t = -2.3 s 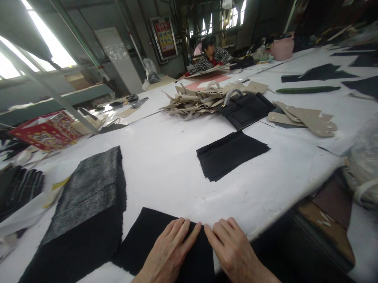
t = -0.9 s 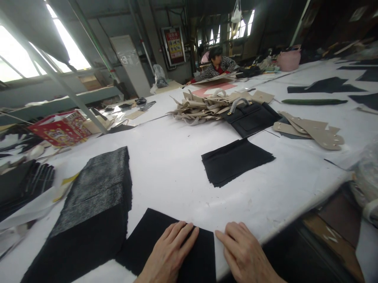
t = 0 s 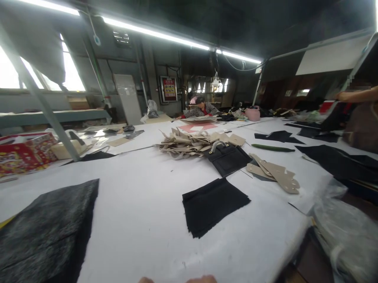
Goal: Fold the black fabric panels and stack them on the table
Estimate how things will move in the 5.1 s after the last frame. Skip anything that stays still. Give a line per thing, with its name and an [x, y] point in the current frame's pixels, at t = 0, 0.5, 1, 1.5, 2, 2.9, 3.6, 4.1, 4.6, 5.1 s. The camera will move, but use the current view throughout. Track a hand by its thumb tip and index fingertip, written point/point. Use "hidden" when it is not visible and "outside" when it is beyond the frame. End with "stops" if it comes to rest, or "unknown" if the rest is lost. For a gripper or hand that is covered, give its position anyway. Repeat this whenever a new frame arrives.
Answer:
black fabric panel: [186, 257] [215, 207] [217, 209] [216, 209] [217, 201] stops

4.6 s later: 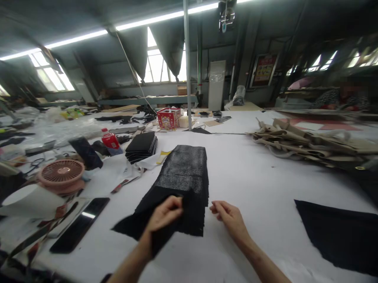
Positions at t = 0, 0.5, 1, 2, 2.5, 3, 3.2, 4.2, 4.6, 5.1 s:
black fabric panel: [191, 228] [248, 265] [236, 251] [231, 241] [231, 240] [231, 243] [235, 252] [247, 270] [252, 281] outside
right hand: [215, 202]/[210, 207] [238, 227]/[234, 224] [237, 229]/[230, 222] [236, 231]/[227, 221] [237, 231]/[228, 221] [236, 230]/[228, 222] [237, 230]/[229, 224] [251, 243]/[241, 234] [259, 252]/[246, 240] [273, 264]/[257, 249]

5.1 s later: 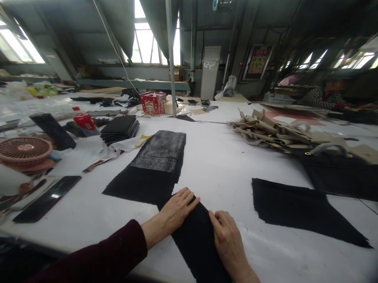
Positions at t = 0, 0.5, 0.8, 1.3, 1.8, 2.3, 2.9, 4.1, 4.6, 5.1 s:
black fabric panel: [197, 237] [200, 241] [201, 243] [203, 243] [205, 242] [205, 239] [205, 231] [204, 231] [200, 225] [246, 219]
left hand: [190, 209]/[201, 199] [193, 212]/[206, 205] [195, 214]/[209, 210] [200, 219]/[216, 216] [205, 226]/[223, 222] [209, 233]/[227, 228] [207, 234]/[231, 233] [188, 213]/[209, 210] [188, 197]/[190, 193] [235, 208]/[229, 198]
right hand: [218, 222]/[209, 212] [223, 229]/[213, 218] [226, 232]/[217, 221] [232, 237]/[222, 226] [235, 242]/[225, 229] [239, 247]/[231, 233] [244, 252]/[235, 238] [256, 269]/[241, 241] [234, 230]/[229, 216] [272, 249]/[264, 229]

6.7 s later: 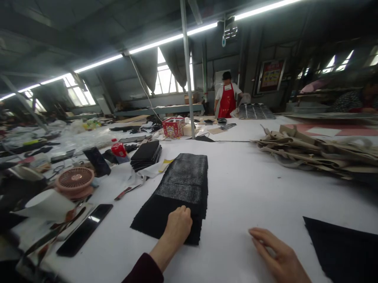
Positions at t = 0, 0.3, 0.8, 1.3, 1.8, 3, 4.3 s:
black fabric panel: [167, 219] [167, 220] [160, 214] [191, 244] outside [240, 281] [237, 270]
right hand: [254, 243]/[249, 236] [207, 220]/[201, 219] [194, 214]/[193, 220] [200, 213]/[199, 219] [251, 255]/[256, 271] [249, 260]/[238, 242] [248, 258]/[238, 242]

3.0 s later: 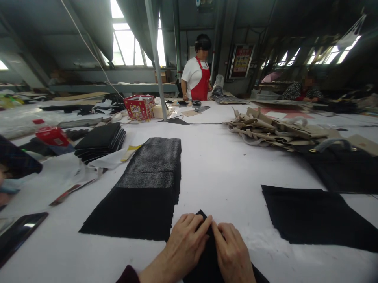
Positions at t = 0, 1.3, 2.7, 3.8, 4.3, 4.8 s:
black fabric panel: [211, 258] [208, 248] [208, 249] [212, 268] [216, 275] [220, 282]
left hand: [205, 235]/[214, 218] [203, 233]/[209, 216] [202, 231]/[205, 212] [202, 228]/[213, 217] [205, 234]/[217, 220] [211, 240]/[222, 228]
right hand: [219, 236]/[209, 222] [219, 234]/[210, 222] [217, 237]/[209, 223] [224, 237]/[214, 227] [230, 247]/[220, 234] [238, 256]/[226, 242]

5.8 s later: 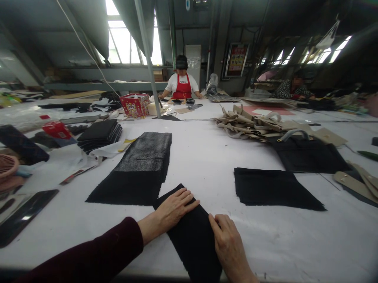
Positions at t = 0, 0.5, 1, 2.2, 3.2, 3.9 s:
left hand: [189, 209]/[201, 203] [192, 214]/[206, 209] [196, 218]/[211, 214] [204, 228]/[223, 224] [201, 229]/[221, 223] [198, 228]/[224, 227]
right hand: [217, 227]/[208, 216] [222, 231]/[213, 219] [224, 234]/[216, 222] [232, 243]/[222, 231] [235, 251]/[226, 223] [234, 254]/[228, 228]

